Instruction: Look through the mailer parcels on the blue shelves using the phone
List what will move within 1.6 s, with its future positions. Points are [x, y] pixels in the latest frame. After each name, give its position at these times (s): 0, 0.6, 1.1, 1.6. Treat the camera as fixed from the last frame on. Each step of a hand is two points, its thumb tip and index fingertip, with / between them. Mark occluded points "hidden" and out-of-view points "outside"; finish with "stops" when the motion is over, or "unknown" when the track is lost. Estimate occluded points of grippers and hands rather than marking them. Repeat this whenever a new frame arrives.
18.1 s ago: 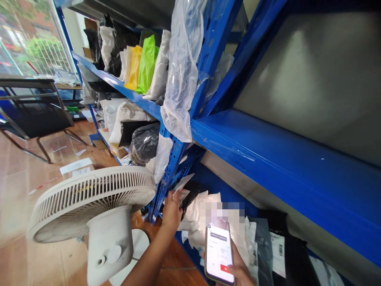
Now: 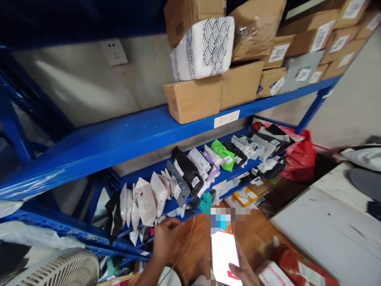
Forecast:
smartphone: [225, 249] [222, 256] [224, 262] [223, 268]
left hand: [180, 221]/[178, 225] [209, 242]/[226, 245] [211, 253]/[228, 252] [211, 268]/[216, 249]
right hand: [232, 258]/[230, 239] [221, 248]/[223, 239] [230, 260]/[225, 242] [230, 265]/[223, 246]

